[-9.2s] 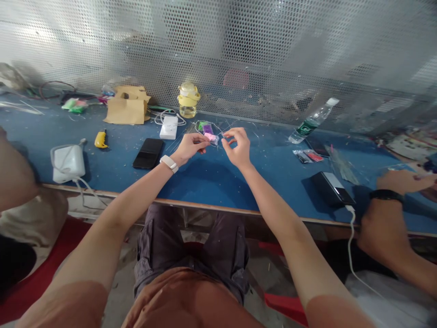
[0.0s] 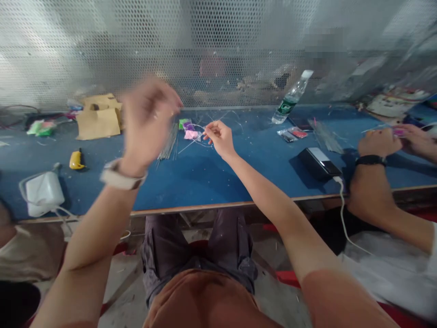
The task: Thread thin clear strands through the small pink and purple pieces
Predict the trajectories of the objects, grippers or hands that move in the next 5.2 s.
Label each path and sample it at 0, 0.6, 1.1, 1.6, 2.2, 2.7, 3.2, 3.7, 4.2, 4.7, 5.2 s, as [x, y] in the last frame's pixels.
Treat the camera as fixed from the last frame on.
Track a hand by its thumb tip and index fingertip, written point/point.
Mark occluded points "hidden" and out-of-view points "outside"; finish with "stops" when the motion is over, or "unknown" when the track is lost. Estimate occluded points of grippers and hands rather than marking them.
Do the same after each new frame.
thin clear strand: [202, 133] [209, 132] [209, 133] [206, 135] [208, 134] [209, 132] [210, 130] [213, 131] [208, 131] stops
right hand: [204, 125]/[207, 129] [211, 122]/[217, 123] [208, 125]/[214, 124] [209, 124]/[208, 129] [209, 124]/[210, 125] [211, 122]/[213, 124] [210, 123]/[212, 126] [213, 120]/[220, 119] [210, 126]/[211, 120] [211, 128]/[211, 118] [210, 130]/[210, 120]

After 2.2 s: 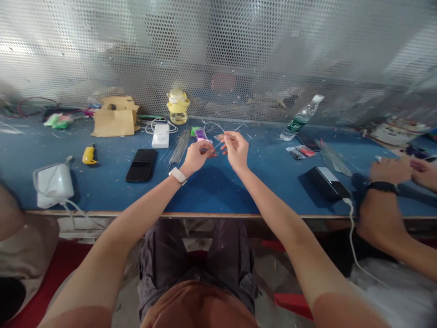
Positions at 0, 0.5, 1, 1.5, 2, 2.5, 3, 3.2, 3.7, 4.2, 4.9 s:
right hand: [225, 135]/[223, 135] [227, 134]/[226, 135] [226, 134]/[226, 137] [229, 132]/[234, 131] [224, 137]/[226, 132] [224, 139]/[225, 129] [223, 140]/[224, 131] [219, 140]/[222, 133] [225, 135]/[226, 133] stops

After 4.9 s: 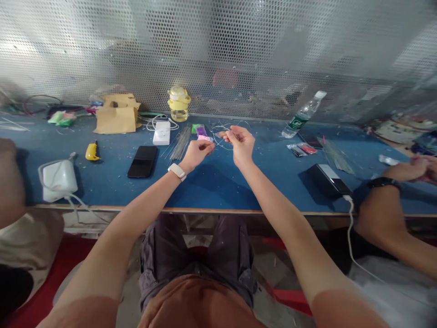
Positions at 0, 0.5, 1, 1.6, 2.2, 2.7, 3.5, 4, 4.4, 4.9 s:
right hand: [226, 130]/[229, 128] [224, 133]/[228, 129] [225, 130]/[231, 131] [222, 132]/[226, 131] [220, 135]/[223, 135] [221, 134]/[224, 134] [219, 136]/[220, 139] [220, 136]/[221, 139] [229, 130]/[230, 132] [227, 131]/[228, 134]

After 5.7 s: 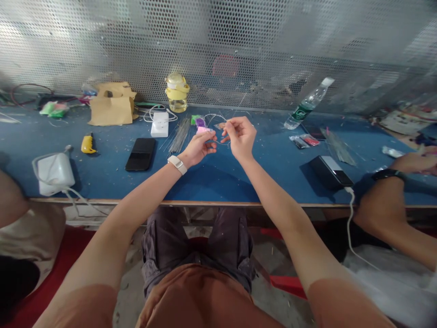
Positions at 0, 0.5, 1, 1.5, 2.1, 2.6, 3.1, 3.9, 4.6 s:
left hand: [218, 131]/[215, 137] [227, 141]/[220, 145] [226, 147]/[223, 148] [222, 143]/[222, 144] [219, 136]/[218, 141] [214, 137]/[213, 144] [214, 140]/[217, 145] [216, 134]/[214, 147] [219, 142]/[216, 143]

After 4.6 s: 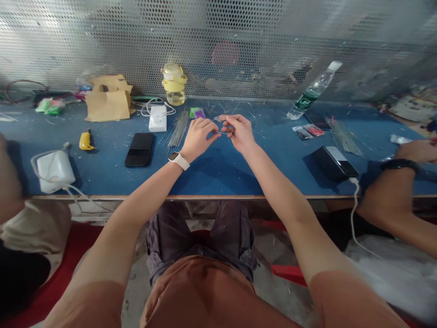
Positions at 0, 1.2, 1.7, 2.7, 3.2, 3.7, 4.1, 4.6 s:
left hand: [219, 135]/[216, 136] [219, 138]/[221, 131] [214, 137]/[219, 135] [220, 142]/[213, 142] [216, 143]/[212, 144] [218, 139]/[217, 138] [209, 145]/[207, 145] [208, 142]/[211, 142]
right hand: [223, 115]/[226, 120] [221, 110]/[227, 119] [224, 113]/[229, 119] [218, 116]/[223, 121] [217, 122]/[222, 125] [218, 121]/[222, 122] [225, 118]/[227, 121] [222, 122]/[225, 125]

